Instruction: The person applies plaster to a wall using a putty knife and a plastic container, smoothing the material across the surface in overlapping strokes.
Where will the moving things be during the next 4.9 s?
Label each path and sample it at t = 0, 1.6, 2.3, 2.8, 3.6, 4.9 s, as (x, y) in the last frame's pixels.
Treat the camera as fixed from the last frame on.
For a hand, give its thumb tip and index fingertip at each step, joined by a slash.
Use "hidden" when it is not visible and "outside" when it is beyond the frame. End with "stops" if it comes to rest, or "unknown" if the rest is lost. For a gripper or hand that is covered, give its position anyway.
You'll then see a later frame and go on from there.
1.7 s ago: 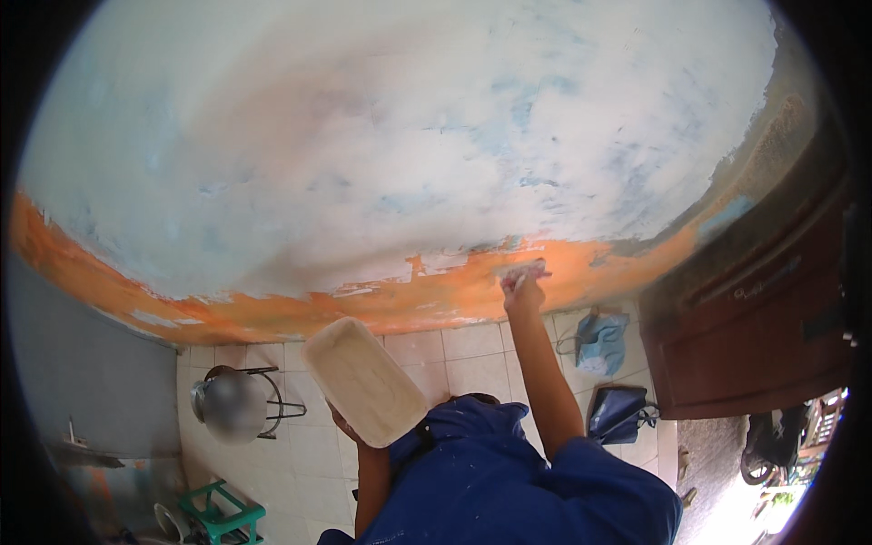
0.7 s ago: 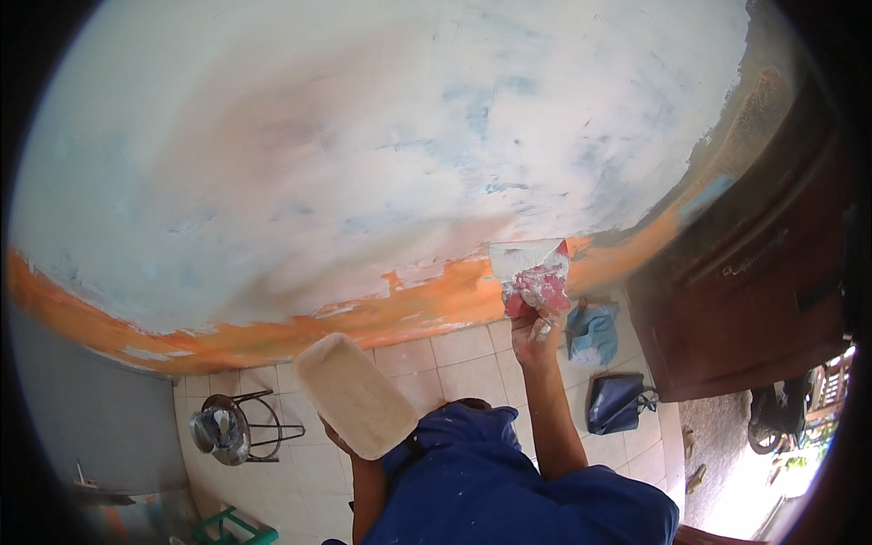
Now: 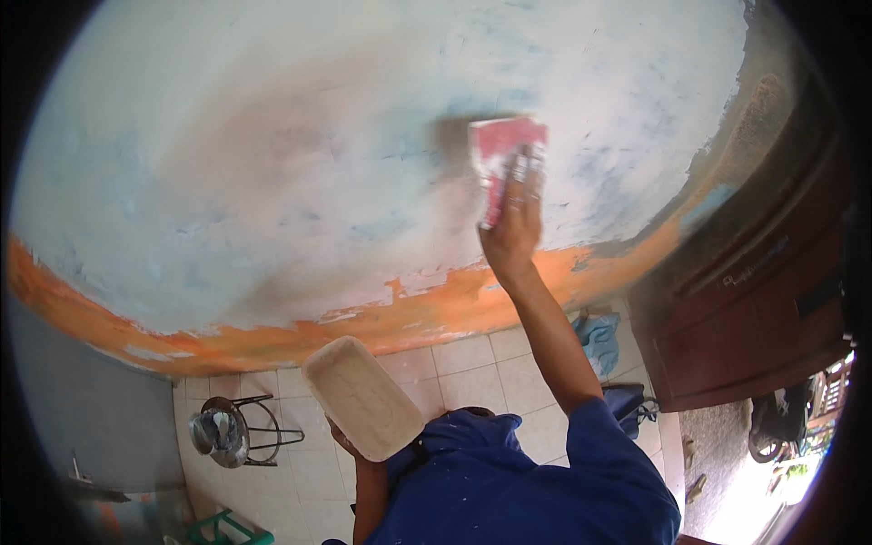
rectangular plastic plaster container: hidden hidden (374, 393) (392, 388) (392, 400) (410, 402)
red putty knife: (507, 158) (488, 246) (487, 242) (478, 363) (405, 414) (430, 428)
right hand: (506, 189)/(517, 152) (498, 276)/(499, 248) (495, 271)/(493, 243) (509, 375)/(496, 356) (420, 422)/(420, 397) (425, 433)/(424, 416)

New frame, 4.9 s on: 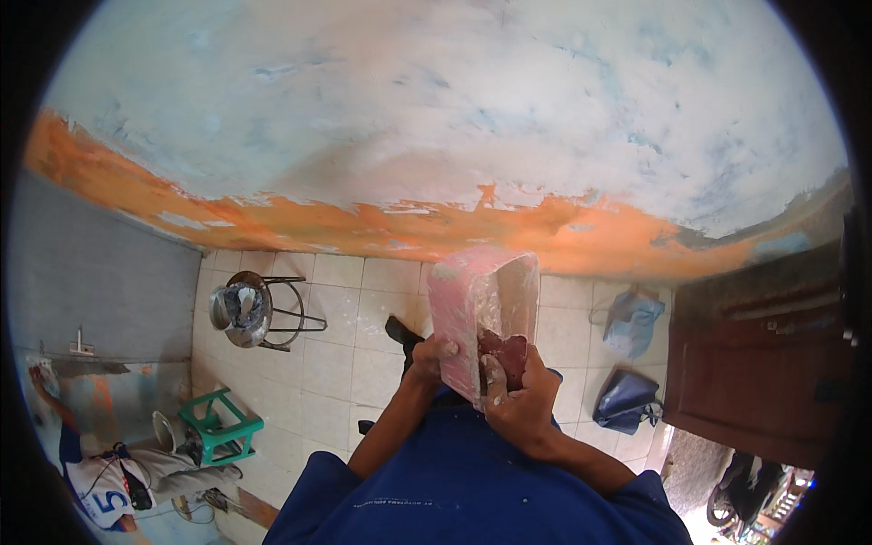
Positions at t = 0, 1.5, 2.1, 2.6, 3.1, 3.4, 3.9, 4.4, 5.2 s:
rectangular plastic plaster container: (484, 322) (417, 298) (411, 297) (427, 294) (421, 293) (417, 293) (410, 293) (413, 298) (408, 301)
red putty knife: (503, 357) (624, 254) (654, 146) (680, 160) (657, 119) (683, 136) (650, 136) (647, 184) (694, 141)
left hand: (440, 352)/(482, 318) (376, 305)/(399, 281) (375, 307)/(394, 280) (386, 299)/(410, 273) unknown
right hand: (495, 361)/(500, 342) (634, 269)/(628, 251) (669, 141)/(661, 134) (690, 169)/(686, 153) (676, 114)/(670, 106) (701, 149)/(690, 136) (676, 130)/(657, 126) (663, 185)/(653, 177) (699, 172)/(700, 157)

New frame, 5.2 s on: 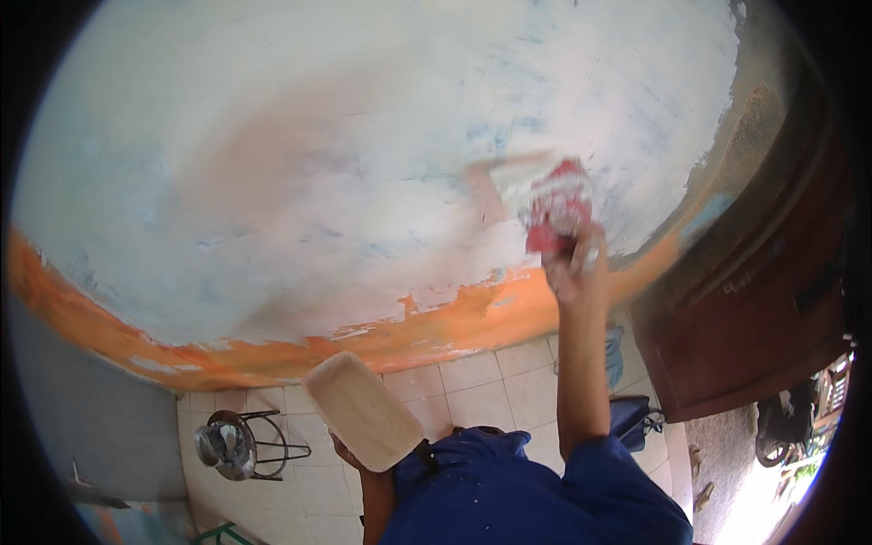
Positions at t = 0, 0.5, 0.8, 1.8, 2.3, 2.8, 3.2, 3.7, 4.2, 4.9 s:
red putty knife: (546, 199) (510, 224) (518, 219) (501, 215) (557, 199) (515, 274) (518, 201) (529, 228) (487, 287) (488, 287)
right hand: (559, 223)/(557, 210) (525, 214)/(515, 211) (539, 209)/(524, 208) (497, 241)/(500, 212) (546, 221)/(558, 197) (518, 290)/(518, 265) (516, 234)/(512, 205) (525, 251)/(527, 232) (489, 305)/(478, 280) (489, 303)/(475, 281)

